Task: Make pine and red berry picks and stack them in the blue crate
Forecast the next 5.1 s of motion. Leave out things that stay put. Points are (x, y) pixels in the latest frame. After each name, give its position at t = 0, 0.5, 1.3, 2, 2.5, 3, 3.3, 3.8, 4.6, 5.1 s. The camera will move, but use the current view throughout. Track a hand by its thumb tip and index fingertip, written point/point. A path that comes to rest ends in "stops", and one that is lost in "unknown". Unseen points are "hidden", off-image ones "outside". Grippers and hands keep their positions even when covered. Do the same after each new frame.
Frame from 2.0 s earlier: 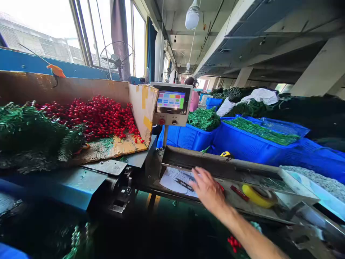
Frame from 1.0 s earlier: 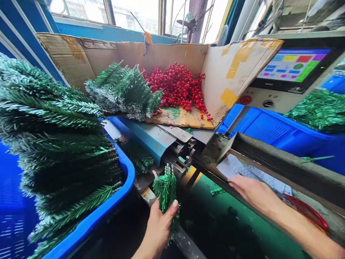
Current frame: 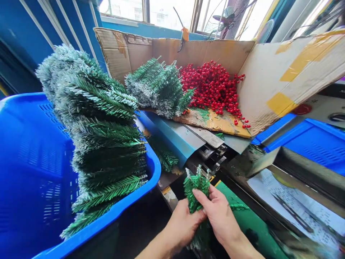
frosted pine sprig bunch: (198, 201) (209, 220) (202, 207) (197, 201) (207, 205) (207, 217) (209, 203) (261, 192) (252, 187) (235, 178)
red berry sprig: (243, 123) (243, 123) (243, 123) (233, 120) (224, 131) (201, 194) (206, 200) (216, 186) (229, 166) (227, 164)
left hand: (213, 209)/(214, 204) (200, 190)/(206, 188) (191, 170)/(196, 176) (188, 171)/(190, 176) (187, 166)/(189, 170) (190, 172)/(194, 175) (198, 176)/(203, 176) (208, 187)/(205, 180) (205, 200)/(208, 193) (169, 154)/(156, 152)
right hand: (194, 190)/(190, 182) (201, 211)/(192, 199) (209, 172)/(205, 169) (235, 121)/(235, 120) (226, 136)/(222, 127) (208, 196)/(196, 183) (205, 201)/(201, 183) (235, 178)/(224, 167) (222, 167)/(232, 149) (223, 170)/(236, 152)

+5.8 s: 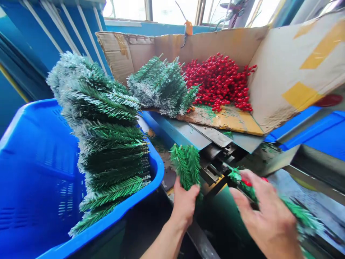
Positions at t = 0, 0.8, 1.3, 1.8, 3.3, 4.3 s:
frosted pine sprig bunch: (280, 200) (279, 210) (279, 210) (288, 205) hidden hidden
red berry sprig: (252, 182) (260, 186) (260, 186) hidden hidden hidden
green pine sprig bunch: (187, 165) (193, 170) (197, 171) (171, 159) (171, 162) (171, 162)
small green pine sprig bunch: hidden (229, 217) (226, 208) (251, 187) hidden hidden
left hand: (200, 183)/(191, 170) (205, 188)/(204, 189) (207, 184)/(205, 188) (185, 166)/(167, 155) (98, 222)/(115, 200) (107, 201)/(110, 202)
right hand: (231, 186)/(240, 167) (215, 201)/(204, 191) (220, 202)/(208, 189) (231, 165)/(224, 161) (176, 236)/(171, 215) (177, 237)/(171, 215)

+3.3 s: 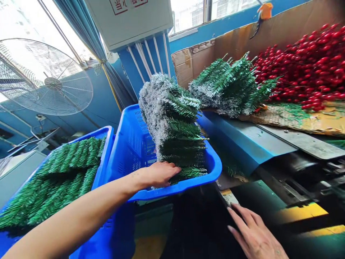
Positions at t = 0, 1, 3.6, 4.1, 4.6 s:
frosted pine sprig bunch: (186, 173) (182, 171) hidden hidden (177, 166)
left hand: (168, 183)/(179, 173) (172, 173)/(173, 175) unknown

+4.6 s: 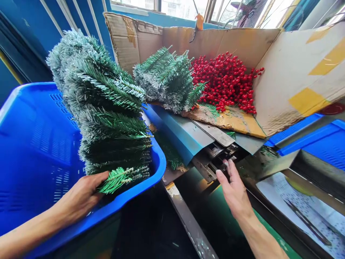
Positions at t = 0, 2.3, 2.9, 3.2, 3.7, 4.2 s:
frosted pine sprig bunch: (114, 180) hidden (178, 196) (193, 226) (197, 200) (200, 212)
right hand: (219, 169)/(230, 158) (105, 187)/(112, 167) (201, 162)/(192, 155) (269, 170)/(257, 168) (198, 203)/(192, 190) (201, 204)/(199, 196)

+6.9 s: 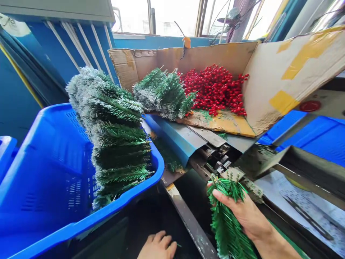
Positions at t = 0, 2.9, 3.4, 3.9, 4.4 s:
frosted pine sprig bunch: (229, 216) hidden (189, 193) (198, 198) (204, 203)
red berry sprig: hidden (230, 112) (238, 108) hidden hidden
right hand: (213, 190)/(209, 184) (224, 103)/(225, 107) (234, 99)/(234, 100) (202, 181)/(192, 172) (204, 203)/(197, 186)

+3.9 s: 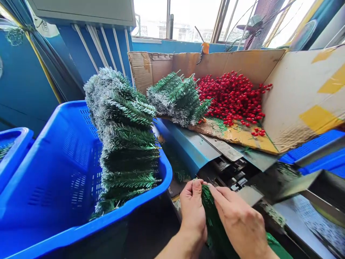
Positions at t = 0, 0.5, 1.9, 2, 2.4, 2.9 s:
frosted pine sprig bunch: (213, 219) (220, 226) (279, 209) (279, 208) (274, 213) (268, 207)
red berry sprig: hidden hidden hidden hidden (246, 183) (239, 181)
left hand: (199, 181)/(204, 185) (207, 192)/(215, 198) (223, 222)/(224, 222) (223, 221)/(224, 223) (222, 222)/(224, 224) (223, 227)/(225, 211)
right hand: (218, 199)/(206, 187) (219, 226)/(212, 205) (246, 182)/(239, 177) (245, 180)/(238, 169) (240, 183)/(249, 169) (240, 188)/(250, 173)

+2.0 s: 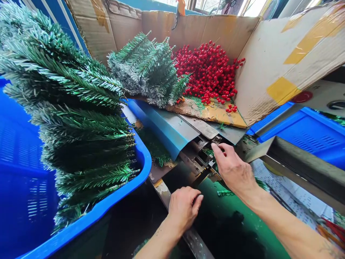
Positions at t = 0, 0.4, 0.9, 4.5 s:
frosted pine sprig bunch: (245, 176) (242, 182) (237, 178) hidden
left hand: (200, 197)/(202, 197) (200, 198)/(201, 199) (201, 204)/(202, 189) unknown
right hand: (219, 157)/(213, 147) (215, 161)/(223, 146) (215, 165)/(223, 150) outside/(85, 244)

